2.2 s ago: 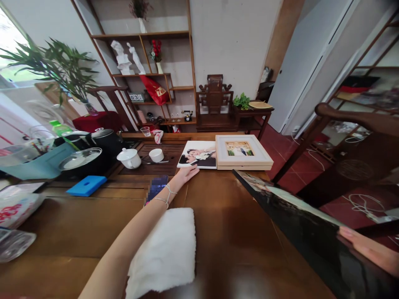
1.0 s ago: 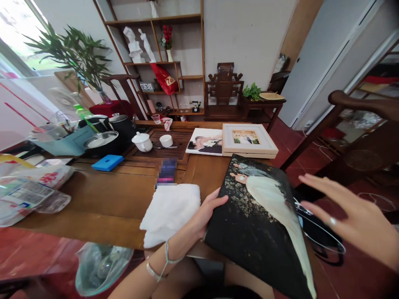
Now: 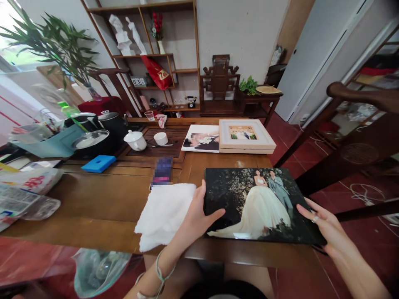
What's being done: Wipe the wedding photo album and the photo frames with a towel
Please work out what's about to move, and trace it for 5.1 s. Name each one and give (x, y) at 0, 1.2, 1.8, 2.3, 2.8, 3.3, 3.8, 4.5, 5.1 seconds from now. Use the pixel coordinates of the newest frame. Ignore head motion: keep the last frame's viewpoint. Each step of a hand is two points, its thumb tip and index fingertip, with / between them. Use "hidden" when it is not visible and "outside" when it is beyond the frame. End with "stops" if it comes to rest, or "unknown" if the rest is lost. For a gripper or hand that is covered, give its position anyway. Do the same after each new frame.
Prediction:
black wedding photo album: (256, 202) (234, 200) (227, 199) (228, 199) (236, 195) (230, 194) (228, 200) (229, 198) (228, 205)
folded white towel: (167, 213) (190, 194) (203, 188) (202, 179) (211, 201) (210, 218) (207, 178) (219, 172) (225, 183)
right hand: (295, 204)/(294, 194) (265, 203)/(267, 191) (258, 199)/(259, 183) (253, 199)/(251, 187) (253, 199)/(251, 187) (253, 199)/(250, 186) (253, 199)/(251, 186) (255, 196)/(250, 186) (259, 195)/(251, 186)

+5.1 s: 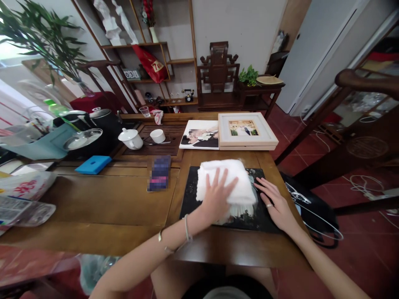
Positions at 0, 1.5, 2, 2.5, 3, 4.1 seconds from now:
black wedding photo album: (228, 204) (234, 194) (231, 194) (228, 195) (228, 194) (231, 193)
folded white towel: (225, 182) (217, 196) (207, 215) (197, 178) (197, 220) (204, 202)
left hand: (224, 201)/(237, 179) (213, 219)/(233, 193) (199, 244)/(228, 214) (195, 196)/(214, 175) (185, 249)/(218, 220) (198, 231)/(222, 203)
right hand: (261, 193)/(252, 184) (256, 195)/(254, 184) (256, 195)/(253, 182) (253, 193)/(250, 181) (252, 194)/(250, 182) (254, 191)/(250, 180)

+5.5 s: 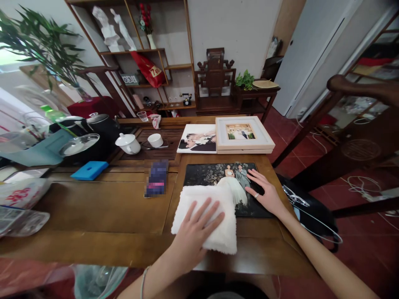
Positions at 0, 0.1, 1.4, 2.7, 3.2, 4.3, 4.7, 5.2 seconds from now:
folded white towel: (206, 216) (205, 212) (218, 183) (228, 200) (244, 224) (201, 192) (193, 176) (196, 186)
left hand: (195, 241)/(224, 212) (195, 237)/(224, 209) (221, 203)/(238, 183) (231, 224)/(248, 200) (258, 242)/(263, 219) (197, 212)/(216, 191) (190, 193)/(205, 175) (194, 205)/(210, 184)

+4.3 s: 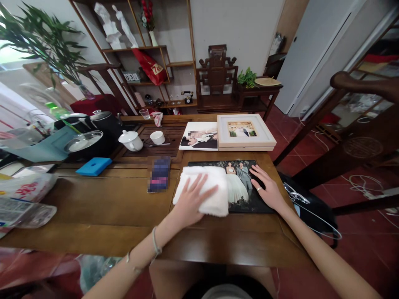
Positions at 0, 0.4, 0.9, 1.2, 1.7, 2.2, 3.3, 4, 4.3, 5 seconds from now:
folded white towel: (203, 189) (194, 173) (198, 183) (199, 173) (207, 184) (225, 209) (226, 164) (210, 184) (201, 167) (199, 166)
left hand: (199, 208)/(217, 187) (192, 190)/(207, 172) (196, 201)/(211, 181) (200, 190)/(213, 171) (211, 203)/(221, 180) (237, 238)/(242, 205) (226, 180)/(243, 166) (210, 205)/(228, 182) (203, 183)/(216, 166) (200, 180)/(212, 162)

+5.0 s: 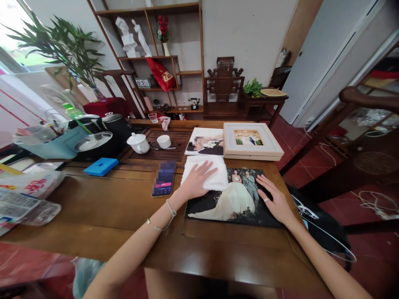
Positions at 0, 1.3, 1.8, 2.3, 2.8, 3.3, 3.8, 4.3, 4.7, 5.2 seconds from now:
folded white towel: (205, 172) (210, 217) (200, 177) (208, 193) (231, 213) (229, 178) (233, 194) (245, 220) (229, 179) (233, 206)
left hand: (205, 187)/(218, 169) (202, 245)/(228, 214) (201, 193)/(214, 175) (204, 212)/(223, 192) (228, 240)/(250, 213) (232, 199)/(249, 181) (242, 218)/(254, 193) (260, 252)/(269, 220) (229, 196)/(248, 180) (226, 228)/(258, 215)

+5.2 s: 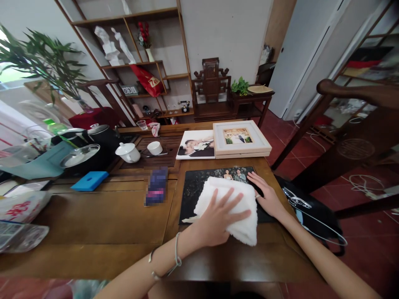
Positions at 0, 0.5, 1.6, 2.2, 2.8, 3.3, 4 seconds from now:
black wedding photo album: (222, 186) (224, 194) (225, 190) (224, 195) stops
folded white towel: (226, 206) (229, 168) (213, 209) (194, 177) (198, 206) (200, 191) (205, 178)
left hand: (221, 229)/(251, 212) (230, 180)/(246, 171) (209, 235)/(235, 209) (194, 193)/(210, 175) (192, 232)/(217, 204) (199, 214)/(217, 190) (210, 195)/(221, 175)

